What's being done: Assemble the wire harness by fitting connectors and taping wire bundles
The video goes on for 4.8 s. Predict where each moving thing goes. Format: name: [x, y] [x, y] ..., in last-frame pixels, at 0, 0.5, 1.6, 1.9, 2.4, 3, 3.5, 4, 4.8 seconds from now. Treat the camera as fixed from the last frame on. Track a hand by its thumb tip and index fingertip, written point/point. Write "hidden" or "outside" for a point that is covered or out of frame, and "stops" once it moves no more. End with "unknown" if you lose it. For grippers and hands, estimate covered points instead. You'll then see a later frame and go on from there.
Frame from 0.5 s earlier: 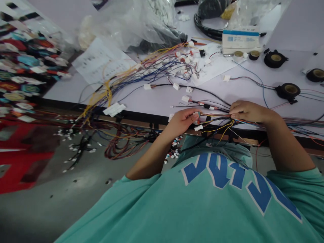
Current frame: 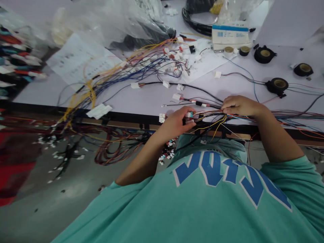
multicolored wire harness with connectors: [223, 113] [224, 105] [224, 101] [223, 99] [230, 101] [228, 99] [226, 102] [225, 105] [222, 105]
left hand: [194, 124]/[195, 113] [198, 102]/[197, 99] [213, 76]/[217, 79] [221, 72]/[220, 83] [236, 82]/[233, 87] [237, 85]/[233, 86] [235, 83]/[231, 86] [230, 83]/[232, 84] [219, 84]/[220, 84]
right hand: [222, 112]/[222, 116] [223, 102]/[222, 106] [222, 97]/[222, 103] [227, 90]/[224, 83] [231, 74]/[231, 67] [232, 65]/[234, 65] [232, 64]/[233, 65] [233, 68]/[234, 65] [215, 79]/[217, 78]

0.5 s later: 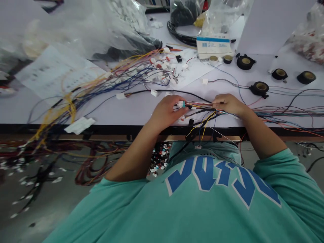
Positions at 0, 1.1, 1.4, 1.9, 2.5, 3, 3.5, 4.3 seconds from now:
multicolored wire harness with connectors: [213, 109] [213, 105] [212, 104] [218, 105] [217, 103] [215, 106] [214, 109] [212, 110]
left hand: [187, 108]/[186, 105] [200, 82]/[204, 86] [207, 79]/[207, 89] [222, 88]/[219, 92] [223, 90]/[220, 91] [221, 88]/[218, 91] [217, 88]/[219, 89] [206, 90]/[208, 90]
right hand: [212, 107]/[212, 110] [211, 102]/[211, 107] [215, 95]/[211, 89] [216, 80]/[215, 74] [217, 72]/[218, 72] [216, 71]/[218, 72] [219, 75]/[219, 72] [204, 85]/[205, 84]

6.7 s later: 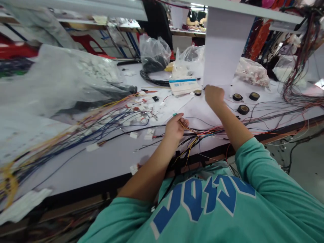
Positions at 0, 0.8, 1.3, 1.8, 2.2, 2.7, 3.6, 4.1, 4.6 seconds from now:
multicolored wire harness with connectors: [195, 134] [191, 135] [188, 138] [189, 138] [189, 137] [190, 135] [194, 134] stops
left hand: [183, 114]/[181, 115] [175, 122]/[174, 114] [170, 114]/[171, 119] [170, 116]/[169, 119] [169, 115]/[169, 118] [169, 117]/[169, 118] [189, 123]/[188, 123] [191, 118]/[192, 122] [192, 118]/[192, 123]
right hand: [203, 88]/[202, 91] [177, 117]/[176, 121] [172, 126]/[172, 122] [173, 126]/[174, 128] [174, 126]/[175, 130] [177, 125]/[177, 131] [182, 121]/[184, 122] [183, 120]/[186, 120] unknown

